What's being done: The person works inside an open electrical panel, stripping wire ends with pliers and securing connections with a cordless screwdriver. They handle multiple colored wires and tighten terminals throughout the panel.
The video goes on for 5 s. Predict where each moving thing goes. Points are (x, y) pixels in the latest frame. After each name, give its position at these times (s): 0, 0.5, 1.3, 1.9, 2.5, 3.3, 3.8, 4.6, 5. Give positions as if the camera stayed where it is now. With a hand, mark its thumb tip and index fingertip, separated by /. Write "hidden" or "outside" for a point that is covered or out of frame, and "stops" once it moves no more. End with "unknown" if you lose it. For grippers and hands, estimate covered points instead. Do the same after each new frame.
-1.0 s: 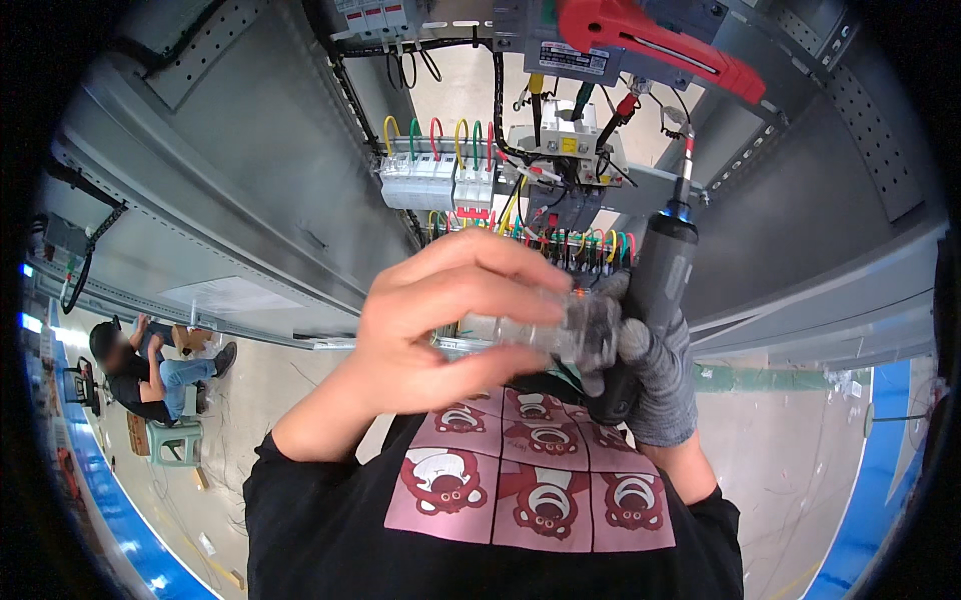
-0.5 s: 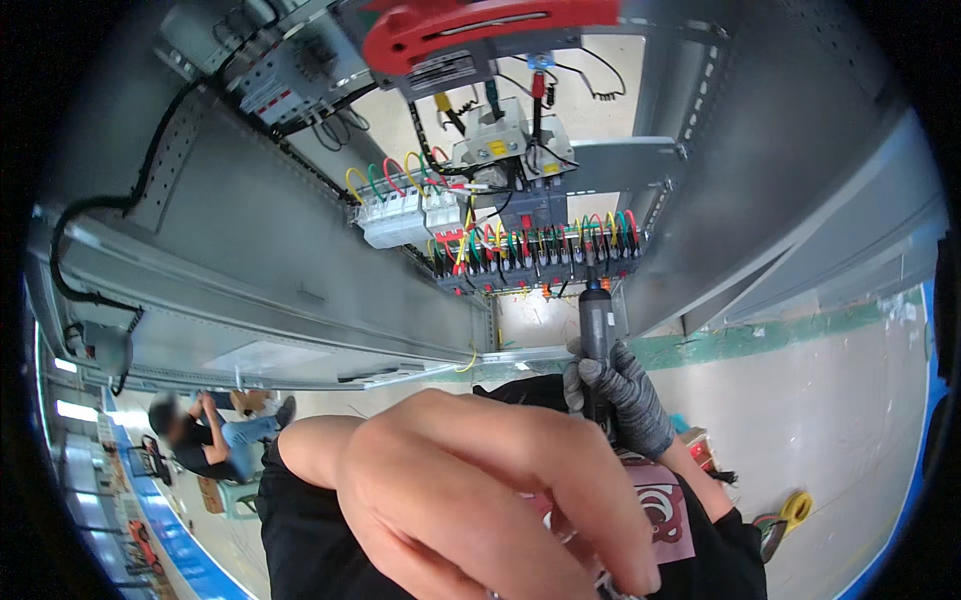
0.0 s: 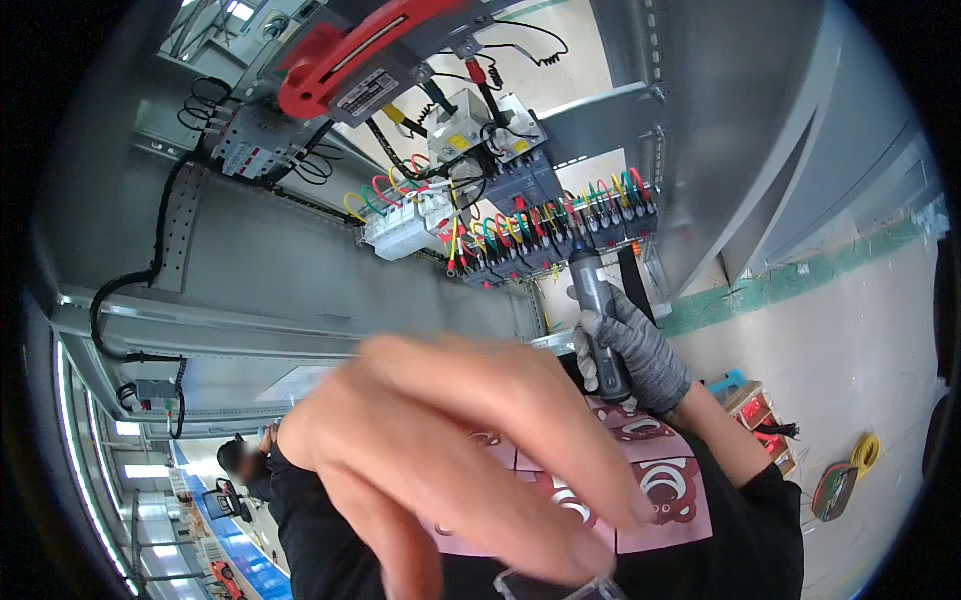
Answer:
black cordless screwdriver: (595, 307) (576, 277) (548, 256) (557, 252) (553, 250) (549, 249) (545, 249) (532, 256) (534, 252)
clear plastic terminal cover: (559, 586) (476, 547) stops
left hand: (500, 569)/(556, 534) (492, 159)/(505, 151) (486, 145)/(501, 140) (488, 138)/(501, 135) (488, 142)/(499, 137) stops
right hand: (586, 319)/(582, 305) (593, 268)/(564, 287) (546, 263)/(537, 261) (568, 252)/(545, 268) (570, 244)/(546, 265) (544, 257)/(534, 267) (544, 247)/(529, 262) (536, 234)/(516, 250) (539, 230)/(521, 249)

